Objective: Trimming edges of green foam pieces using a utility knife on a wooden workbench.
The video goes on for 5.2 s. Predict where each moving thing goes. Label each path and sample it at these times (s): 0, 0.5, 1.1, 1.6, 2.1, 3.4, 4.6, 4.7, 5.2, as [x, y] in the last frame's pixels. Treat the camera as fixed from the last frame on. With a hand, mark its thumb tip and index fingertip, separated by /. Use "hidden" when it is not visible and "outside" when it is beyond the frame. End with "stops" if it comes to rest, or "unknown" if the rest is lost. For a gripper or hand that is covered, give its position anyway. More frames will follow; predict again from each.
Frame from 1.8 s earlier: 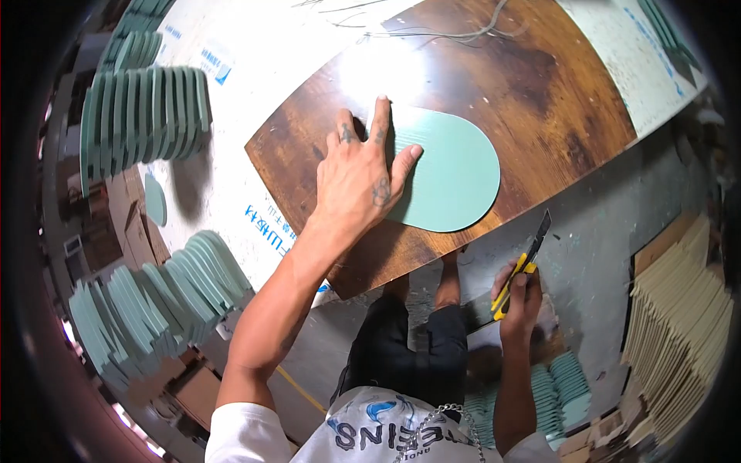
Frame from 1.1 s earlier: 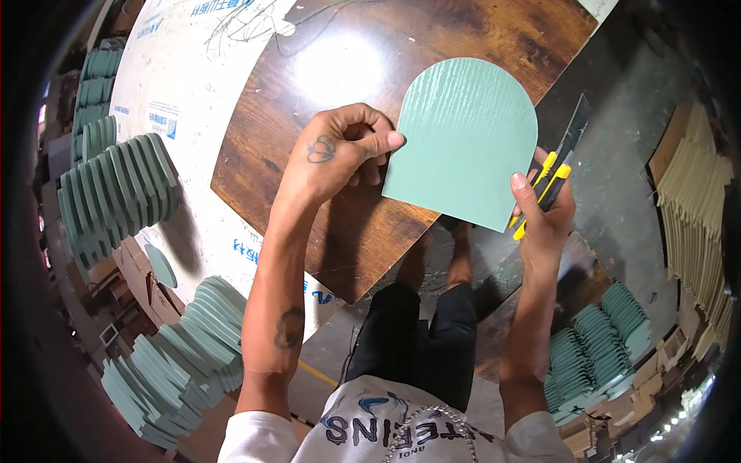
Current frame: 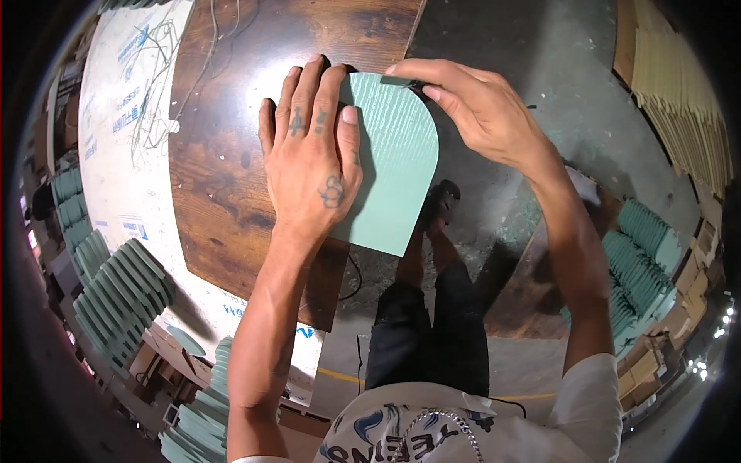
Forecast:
green arch-shaped foam piece: [376, 162] [372, 163] [365, 159] [366, 157] [358, 166] [343, 205] [340, 206] [340, 203] [340, 193]
yellow and black utility knife: [431, 90] [468, 121] [495, 84] [497, 127] [446, 196] [406, 282] [448, 248] [428, 283] [389, 293]
left hand: [352, 113]/[342, 69] [339, 110]/[334, 69] [331, 101]/[309, 68] [328, 98]/[310, 71] [367, 107]/[342, 53] [318, 132]/[308, 120] [302, 129]/[299, 131] [300, 133]/[293, 129] [306, 120]/[292, 113]
right hand: [427, 87]/[397, 66] [442, 126]/[401, 128] [462, 68]/[388, 67] [479, 124]/[417, 126] [443, 167]/[441, 129] [383, 278]/[369, 269] [432, 239]/[387, 235] [409, 281]/[369, 279] [370, 289]/[347, 278]

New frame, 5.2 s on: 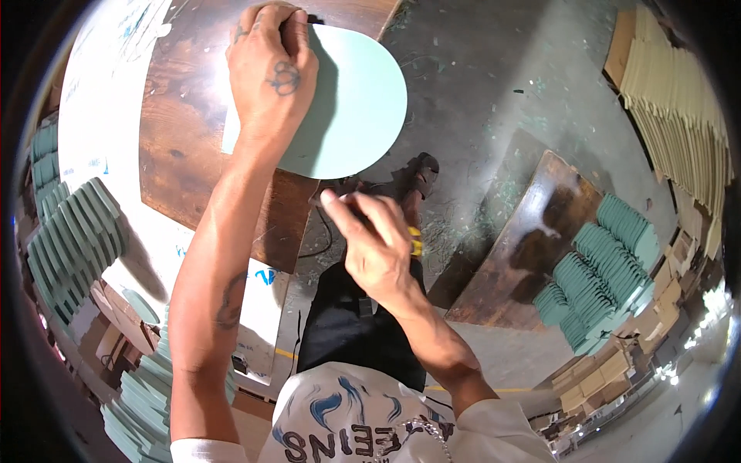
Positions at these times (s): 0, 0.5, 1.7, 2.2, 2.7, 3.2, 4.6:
green arch-shaped foam piece: [326, 102] [326, 101] [346, 102] [343, 101] [340, 99] stops
yellow and black utility knife: [373, 222] [433, 89] [436, 51] [415, 27] [405, 186] [399, 196] [427, 65]
left hand: [307, 16]/[292, 16] [298, 17]/[294, 21] [352, 80]/[315, 18] unknown
right hand: [348, 221]/[324, 194] [417, 83]/[390, 57] [433, 55]/[420, 27] [408, 21]/outside [382, 193]/[356, 170] [383, 198]/[353, 169] [413, 64]/[377, 37]

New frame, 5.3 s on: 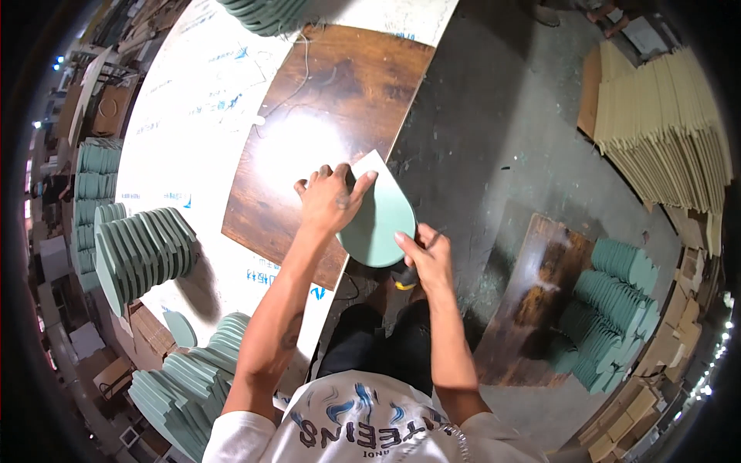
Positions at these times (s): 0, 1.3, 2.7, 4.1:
green arch-shaped foam piece: [373, 213] [341, 152] [342, 153] [327, 154]
yellow and black utility knife: [405, 271] [385, 204] [367, 125] [368, 115]
left hand: [368, 177]/[342, 173] [325, 134]/[303, 120] [326, 150]/[302, 125] [315, 145]/[296, 129]
right hand: [396, 235]/[399, 237] [388, 227]/[401, 193] [377, 137]/[372, 117] [379, 122]/[370, 105]

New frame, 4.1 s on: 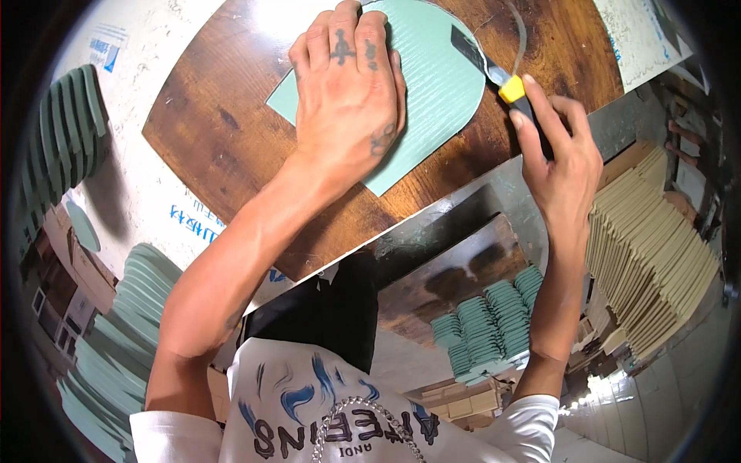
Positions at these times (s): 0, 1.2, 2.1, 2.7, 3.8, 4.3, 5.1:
green arch-shaped foam piece: [405, 93] [411, 85] [419, 89] [419, 86] [417, 85] [422, 84] [424, 83]
yellow and black utility knife: [511, 89] [468, 154] [487, 133] [487, 147] [497, 122] stops
left hand: [390, 59]/[380, 10] [415, 47]/outside [425, 50]/outside stops
right hand: [516, 114]/[525, 82] [461, 186]/[487, 155] [482, 166]/[503, 135] [481, 177]/[503, 145] [499, 155]/[513, 118] stops

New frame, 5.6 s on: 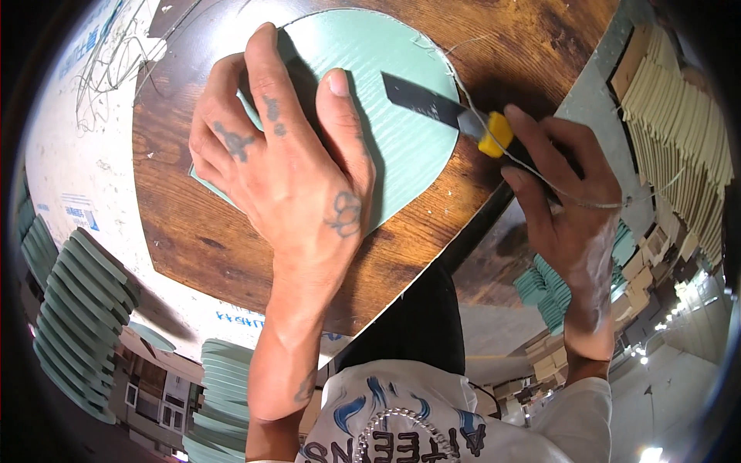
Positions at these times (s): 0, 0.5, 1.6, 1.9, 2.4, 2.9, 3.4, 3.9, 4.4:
green arch-shaped foam piece: [361, 118] [358, 126] [357, 127] [341, 125] [320, 131] [318, 136] [323, 139] [316, 138] [318, 132]
yellow and black utility knife: [492, 133] [480, 122] [493, 120] [489, 104] [449, 55] [462, 62] [443, 34] [436, 25] [389, 4]
left hand: [342, 79]/[278, 30] [335, 81]/[270, 35] [343, 81]/[273, 34] [349, 86]/[265, 49] [339, 106]/[240, 63] [316, 108]/[212, 167] [318, 126]/[228, 147] [326, 115]/[227, 136] [336, 111]/[252, 132]
right hand: [511, 166]/[507, 117] [501, 159]/[497, 103] [510, 153]/[508, 104] [508, 140]/[504, 92] [484, 89]/[455, 33] [496, 88]/[474, 38] [484, 60]/[442, 6] [475, 42]/outside [430, 13]/outside

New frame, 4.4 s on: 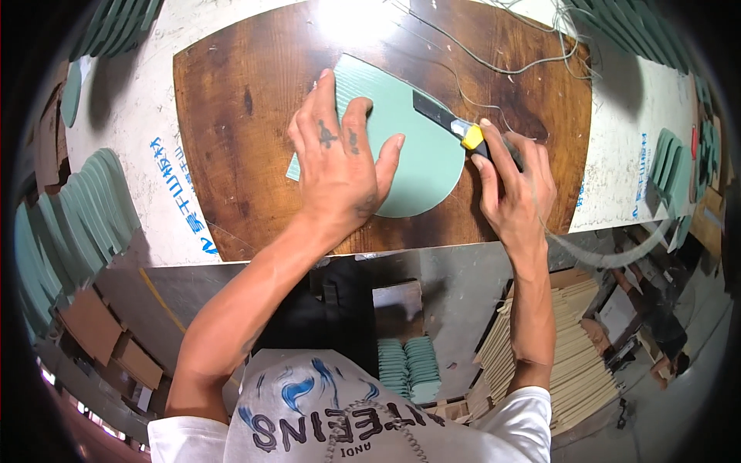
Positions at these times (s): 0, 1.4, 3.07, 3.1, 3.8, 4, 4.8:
green arch-shaped foam piece: [380, 139] [389, 120] [392, 149] [395, 147] [428, 211] stops
yellow and black utility knife: [471, 138] [467, 179] [484, 258] [464, 270] [464, 267] [487, 244] [391, 276]
left hand: [394, 141]/[364, 99] [367, 84]/[347, 44] [407, 120]/[417, 78] [407, 119]/[416, 78] [452, 183]/[494, 168] [461, 187]/[492, 167] [465, 192]/[494, 172]
right hand: [477, 159]/[484, 127] [471, 204]/[486, 168] [453, 244]/[455, 247] [435, 262]/[435, 266] [481, 262]/[492, 243] [488, 242]/[508, 226] [384, 255]/[406, 254]

